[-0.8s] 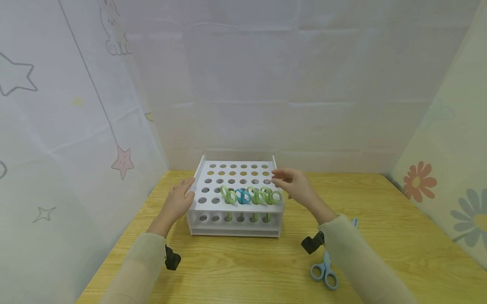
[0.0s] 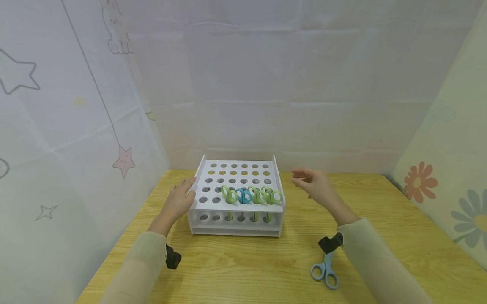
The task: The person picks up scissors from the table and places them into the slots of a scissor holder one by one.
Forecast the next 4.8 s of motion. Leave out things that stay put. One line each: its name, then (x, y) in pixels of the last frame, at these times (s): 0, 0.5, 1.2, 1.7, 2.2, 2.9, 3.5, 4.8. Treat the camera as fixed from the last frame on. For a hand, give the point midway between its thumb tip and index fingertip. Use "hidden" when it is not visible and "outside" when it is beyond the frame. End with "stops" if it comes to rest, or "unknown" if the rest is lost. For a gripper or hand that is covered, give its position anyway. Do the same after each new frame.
right hand: (296, 177) (307, 178) (327, 181) (340, 185) (350, 192) (354, 204) (353, 214) (357, 231)

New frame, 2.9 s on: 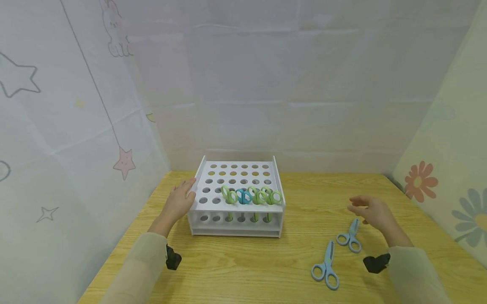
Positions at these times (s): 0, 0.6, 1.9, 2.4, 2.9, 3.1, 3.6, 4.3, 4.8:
right hand: (354, 204) (353, 214) (358, 231) (357, 235) stops

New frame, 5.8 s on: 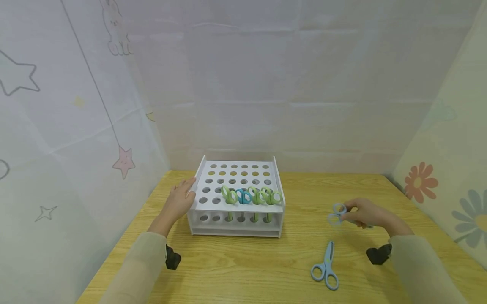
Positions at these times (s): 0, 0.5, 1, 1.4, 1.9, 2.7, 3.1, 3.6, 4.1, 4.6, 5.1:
light blue scissors: (346, 215) (338, 205) (328, 194) (318, 185) (306, 179) (288, 172) (278, 170) (265, 171) (254, 171) (246, 170) (237, 171)
right hand: (347, 218) (341, 207) (333, 195) (322, 185) (309, 174) (291, 166) (283, 164) (270, 165) (261, 165) (253, 165) (245, 167)

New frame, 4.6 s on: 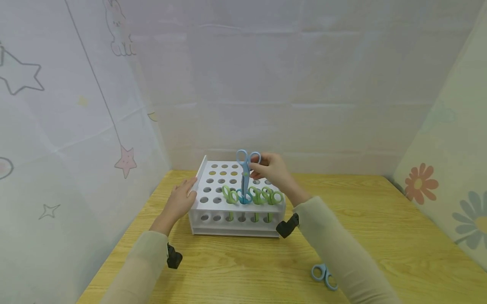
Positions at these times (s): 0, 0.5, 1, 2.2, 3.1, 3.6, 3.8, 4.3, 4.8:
light blue scissors: (247, 171) (238, 171) (232, 174) (221, 183) (218, 191) (217, 191) (216, 194) stops
right hand: (254, 165) (246, 167) (240, 170) (231, 180) (225, 188) (223, 188) (223, 189) (223, 187) (223, 193)

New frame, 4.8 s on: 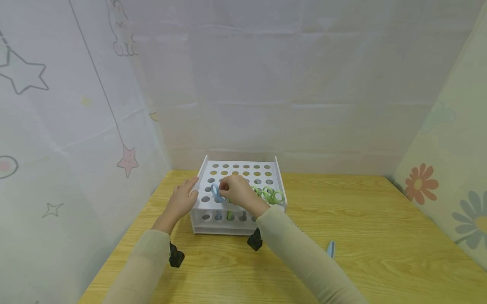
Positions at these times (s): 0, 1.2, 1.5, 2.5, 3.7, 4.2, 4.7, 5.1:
right hand: (224, 193) (234, 184) (242, 181) (277, 177) (314, 192) (323, 201) (326, 218) (329, 226)

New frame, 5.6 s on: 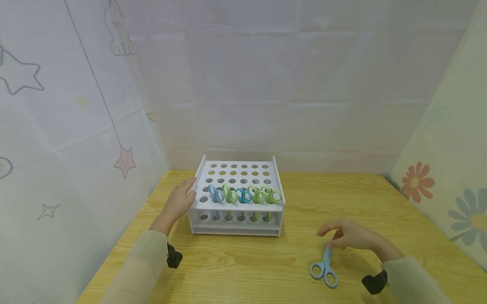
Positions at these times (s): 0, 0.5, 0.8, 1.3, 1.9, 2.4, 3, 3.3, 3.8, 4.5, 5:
light blue scissors: (326, 265) (326, 265) (325, 265) (325, 263) (325, 258) (322, 245) (312, 226) (304, 217) (296, 204) (292, 194) (283, 189)
right hand: (329, 241) (331, 253) (331, 258) (330, 263) (333, 259) (330, 247) (321, 231) (312, 222) (301, 209) (297, 197) (290, 189)

